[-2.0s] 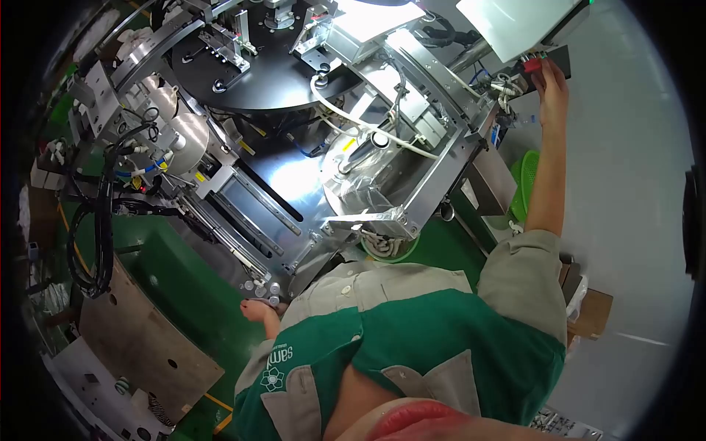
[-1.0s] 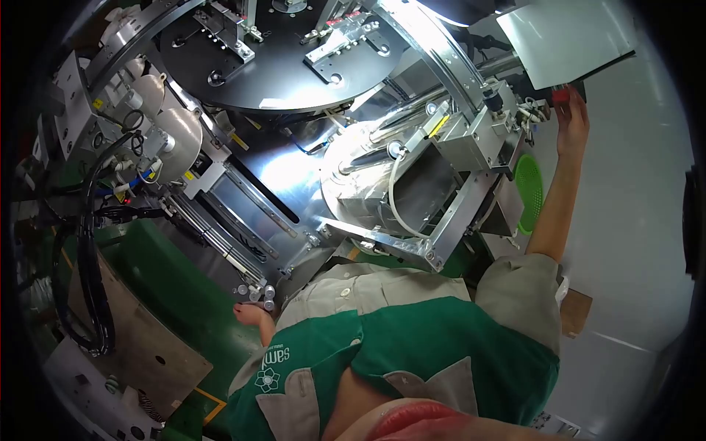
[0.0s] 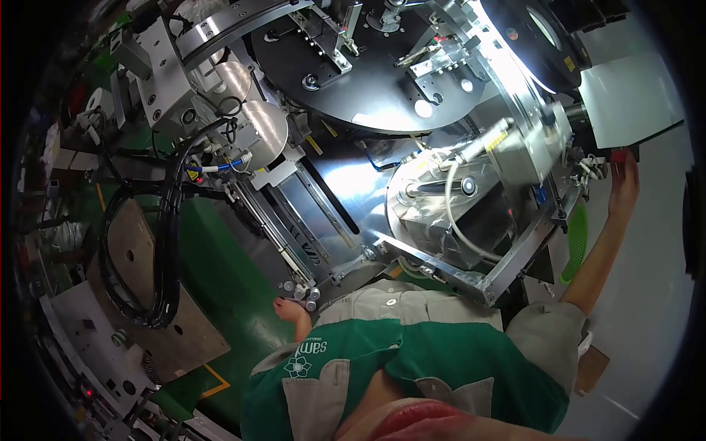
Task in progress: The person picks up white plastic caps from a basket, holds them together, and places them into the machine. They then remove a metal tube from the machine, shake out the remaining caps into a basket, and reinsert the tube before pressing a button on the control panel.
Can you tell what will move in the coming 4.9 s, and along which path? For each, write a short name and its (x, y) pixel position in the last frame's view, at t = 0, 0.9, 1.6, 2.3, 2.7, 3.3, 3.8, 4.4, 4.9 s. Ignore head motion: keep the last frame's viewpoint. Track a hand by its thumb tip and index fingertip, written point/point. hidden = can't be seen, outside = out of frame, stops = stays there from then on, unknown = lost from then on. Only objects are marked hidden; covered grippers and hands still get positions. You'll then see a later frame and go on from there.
left hand: (276, 298)/(279, 296) (278, 298)/(276, 298) (276, 298)/(276, 299) (274, 299)/(278, 299) (276, 298)/(277, 298) (292, 305)/(295, 304) (354, 285)/(351, 284) (438, 328)/(435, 325) (397, 283)/(391, 279)
right hand: (631, 158)/(626, 147) (629, 159)/(625, 149) (629, 159)/(626, 150) (629, 159)/(624, 150) (629, 160)/(624, 150) (475, 296)/(473, 295) (444, 333)/(441, 333) (503, 324)/(498, 324) (499, 298)/(495, 297)

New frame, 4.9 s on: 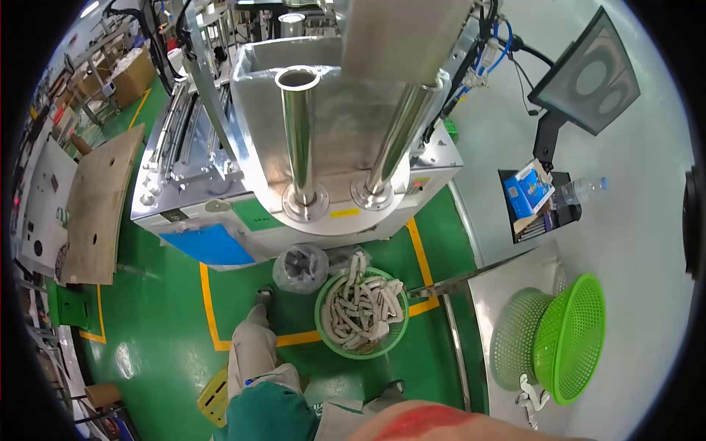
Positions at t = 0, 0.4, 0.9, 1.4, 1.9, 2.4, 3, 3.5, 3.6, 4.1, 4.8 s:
yellow plastic stool: (216, 398) (315, 392) (350, 413) hidden hidden hidden hidden hidden hidden hidden hidden
left hand: (280, 312)/(278, 307) (292, 316)/(287, 307) (345, 403)/(347, 396) (255, 324)/(253, 316) (121, 227)/(121, 225) (138, 217)/(144, 218) (135, 217)/(139, 223) stops
right hand: (436, 401)/(431, 399) (425, 422)/(421, 419) (494, 436)/(495, 431) (627, 269)/(623, 252) outside unknown

